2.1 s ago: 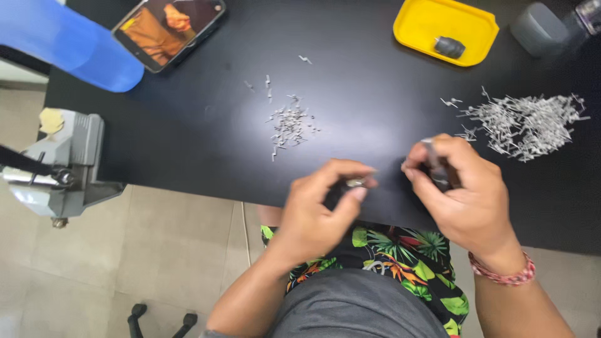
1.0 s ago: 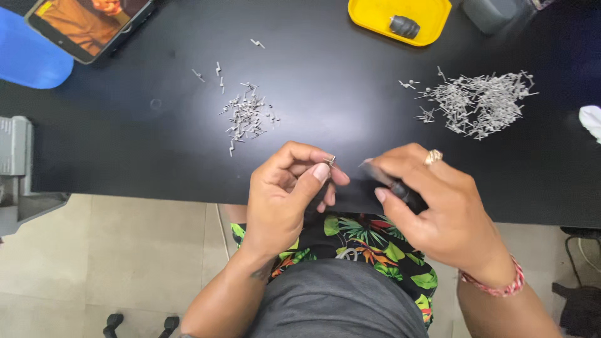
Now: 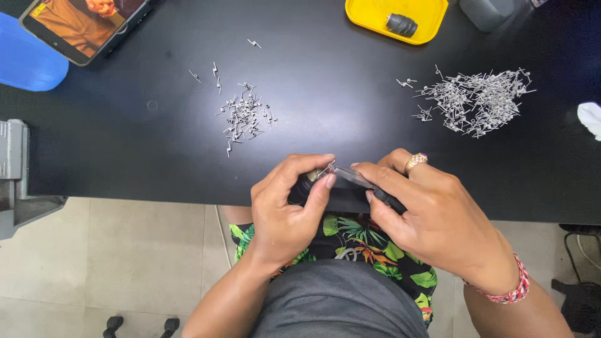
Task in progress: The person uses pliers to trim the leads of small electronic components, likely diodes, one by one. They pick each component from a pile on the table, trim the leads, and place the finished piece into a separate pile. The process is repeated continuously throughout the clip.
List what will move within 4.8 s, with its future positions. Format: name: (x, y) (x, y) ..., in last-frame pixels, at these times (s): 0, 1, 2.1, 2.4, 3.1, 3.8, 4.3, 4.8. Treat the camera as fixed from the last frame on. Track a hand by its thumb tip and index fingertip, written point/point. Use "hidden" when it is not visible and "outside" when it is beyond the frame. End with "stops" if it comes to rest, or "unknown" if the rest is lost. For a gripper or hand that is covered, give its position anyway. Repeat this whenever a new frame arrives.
black-handled pliers: (372, 187) (374, 202) (372, 221) (415, 189) (374, 155) (404, 167) (373, 154) (409, 166)
black chuck with metal pin: (310, 178) (320, 202) (297, 223) (269, 211) (264, 166) (297, 169) (295, 171) (295, 176)
small metal component with leads: (332, 168) (335, 189) (332, 222) hidden hidden hidden hidden hidden
left hand: (329, 176)/(329, 159) (332, 202)/(317, 199) (327, 218)/(325, 217) (279, 213)/(269, 200) (260, 149)/(263, 143) (298, 163)/(300, 154) stops
right hand: (374, 195)/(357, 171) (374, 203)/(357, 186) (373, 222)/(359, 199) (408, 190)/(403, 177) (391, 172)/(388, 160) (408, 181)/(391, 160) (392, 172)/(378, 159) (415, 182)/(401, 163)

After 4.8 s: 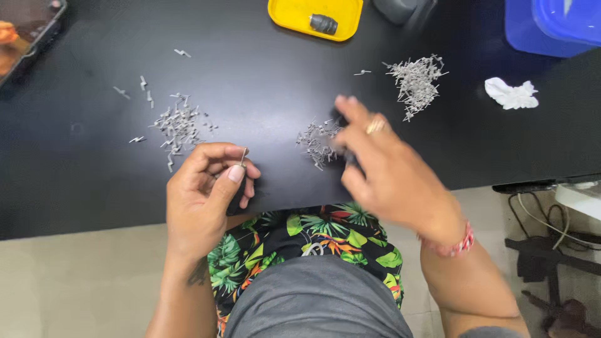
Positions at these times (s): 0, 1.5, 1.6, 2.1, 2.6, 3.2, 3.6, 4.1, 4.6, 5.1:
black-handled pliers: (347, 154) (373, 147) (374, 145) (366, 154) (377, 146) (347, 171) (330, 174) (332, 178) (326, 183) (331, 190)
black chuck with metal pin: (239, 178) (292, 183) (294, 182) (294, 182) (304, 186) (281, 180) (274, 186) (277, 177) (264, 183) (271, 197)
small metal component with leads: hidden hidden hidden hidden (339, 169) (301, 161) (287, 160) (291, 166) (284, 166) (290, 180)
left hand: (239, 169)/(242, 157) (300, 184)/(310, 174) (301, 184)/(312, 173) (303, 183)/(313, 174) (325, 179)/(327, 175) (294, 170)/(298, 164) (280, 170)/(282, 164) (291, 179)/(299, 159) (282, 174)/(280, 159) (287, 194)/(287, 183)
right hand: (355, 168)/(340, 152) (364, 146)/(363, 143) (373, 145)/(369, 144) (374, 148)/(355, 150) (347, 165)/(362, 147) (336, 186)/(324, 155) (332, 176)/(314, 155) (331, 183)/(313, 160) (333, 189)/(312, 163) (338, 195)/(309, 175)

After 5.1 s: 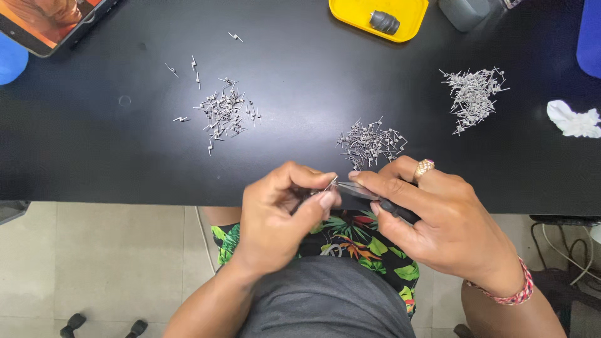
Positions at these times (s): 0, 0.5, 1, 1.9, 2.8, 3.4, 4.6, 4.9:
black-handled pliers: (376, 198) (366, 215) (378, 199) (414, 160) (410, 173) (372, 184) (367, 200) (369, 198)
black chuck with metal pin: (312, 196) (311, 223) (309, 209) (272, 165) (330, 197) (315, 194) (298, 193) (305, 196)
small metal component with leads: (333, 182) (330, 206) (322, 190) hidden hidden hidden hidden hidden
small metal component with leads: hidden hidden hidden hidden (364, 186) (330, 168) (328, 183) (327, 181)
left hand: (329, 195)/(330, 184) (325, 200)/(345, 182) (312, 198)/(316, 192) (279, 172)/(277, 151) (355, 192)/(348, 181) (323, 174)/(326, 169) (322, 181)/(322, 183) (325, 195)/(319, 190)
right hand: (380, 203)/(355, 180) (371, 214)/(351, 195) (384, 205)/(366, 181) (421, 160)/(404, 149) (375, 182)/(390, 175) (376, 185)/(360, 166) (371, 207)/(348, 185) (370, 202)/(350, 183)

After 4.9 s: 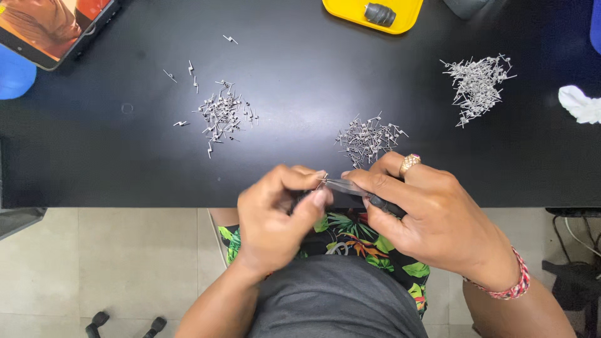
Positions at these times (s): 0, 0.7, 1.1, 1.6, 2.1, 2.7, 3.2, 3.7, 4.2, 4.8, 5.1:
black-handled pliers: (366, 194) (399, 179) (368, 194) (349, 225) (429, 178) (401, 137) (400, 133) (413, 159) (378, 174) (376, 183) (370, 191)
black chuck with metal pin: (302, 194) (293, 193) (279, 196) (265, 227) (242, 206) (270, 167) (328, 180) (337, 187) (318, 183) (307, 173) (297, 179)
small metal component with leads: (324, 179) (301, 171) (305, 184) (306, 226) hidden hidden hidden hidden hidden hidden hidden
small metal component with leads: hidden hidden hidden hidden hidden hidden hidden (370, 173) (332, 157) (332, 160) (329, 174)
left hand: (322, 193)/(316, 189) (293, 177)/(298, 173) (300, 191)/(298, 184) (302, 224)/(300, 220) (247, 209)/(229, 190) (277, 173)/(276, 153) (340, 182)/(347, 168) (362, 179)/(362, 176) (326, 164)/(328, 161) (329, 169)/(328, 152) (321, 168)/(324, 174)
right hand: (368, 199)/(347, 180) (393, 183)/(383, 167) (372, 197)/(351, 175) (353, 220)/(332, 203) (416, 177)/(411, 164) (418, 139)/(399, 131) (411, 140)/(396, 127) (378, 171)/(392, 160) (383, 175)/(368, 156) (378, 189)/(363, 167) (379, 200)/(354, 179)

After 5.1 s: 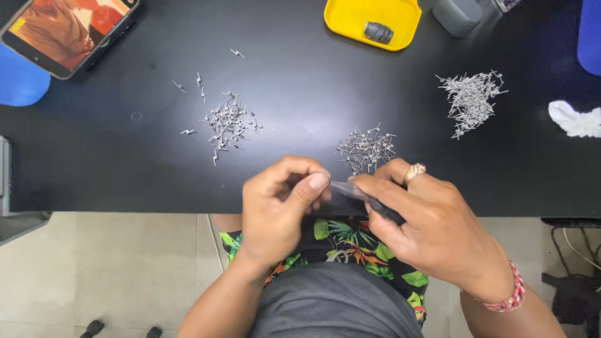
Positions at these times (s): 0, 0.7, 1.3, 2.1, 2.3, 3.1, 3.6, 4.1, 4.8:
black-handled pliers: (368, 198) (371, 205) (384, 189) (353, 216) (410, 180) (410, 136) (432, 160) (407, 178) (388, 191)
black chuck with metal pin: (299, 186) (311, 204) (286, 198) (264, 223) (256, 205) (309, 183) (337, 194) (335, 199) (308, 190)
small metal component with leads: (330, 181) (329, 193) (303, 178) (308, 221) hidden hidden hidden hidden hidden
small metal component with leads: hidden hidden hidden hidden hidden hidden hidden (367, 188) (329, 172)
left hand: (322, 175)/(325, 181) (324, 204)/(320, 199) (299, 183)/(298, 172) (302, 218)/(297, 217) (269, 201)/(269, 197) (316, 189)/(325, 169) (356, 192)/(363, 171) (356, 198)/(355, 178) (322, 178)/(328, 170)
right hand: (377, 206)/(353, 186) (375, 208)/(357, 193) (389, 194)/(371, 174) (360, 215)/(341, 195) (402, 183)/(393, 168) (420, 141)/(408, 131) (388, 176)/(407, 163) (375, 192)/(388, 182) (377, 198)/(371, 181)

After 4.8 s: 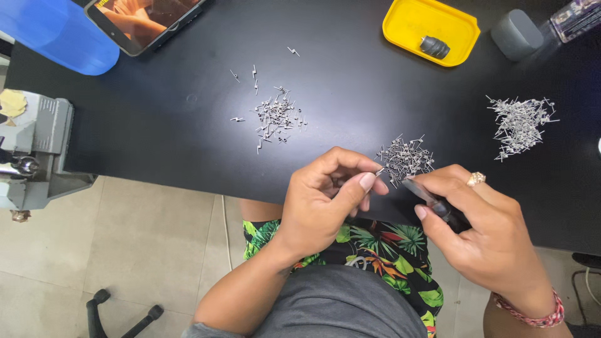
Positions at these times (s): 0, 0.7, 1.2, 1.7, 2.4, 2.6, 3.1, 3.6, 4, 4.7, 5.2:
black-handled pliers: (432, 200) (419, 195) (416, 198) (414, 200) (403, 222) (410, 215) (479, 185) (449, 181) (482, 183) (429, 199) (416, 197)
black chuck with metal pin: (355, 188) (361, 197) (357, 184) (345, 202) (349, 224) (353, 211) (293, 166) (307, 173) (393, 202) (360, 193) (360, 201)
small metal component with leads: (378, 173) (379, 174) (374, 175) (376, 180) (367, 212) (369, 202) hidden hidden hidden hidden hidden
small metal component with leads: hidden hidden hidden hidden hidden hidden hidden hidden (433, 196) (378, 173) (381, 176)
left hand: (371, 177)/(377, 171) (370, 178)/(376, 177) (373, 188)/(381, 173) (366, 189)/(368, 183) (366, 200)/(390, 186) (365, 206)/(368, 197) (298, 155)/(303, 146) (315, 165)/(319, 137) (412, 205)/(420, 183) (372, 176)/(375, 174) (374, 182)/(383, 173)
right hand: (419, 206)/(416, 188) (423, 197)/(401, 174) (419, 205)/(400, 177) (420, 210)/(395, 183) (406, 221)/(388, 205) (414, 216)/(396, 194) (475, 186)/(471, 178) (454, 179)/(440, 171) (438, 194)/(459, 184) (426, 200)/(414, 180) (420, 198)/(404, 176)

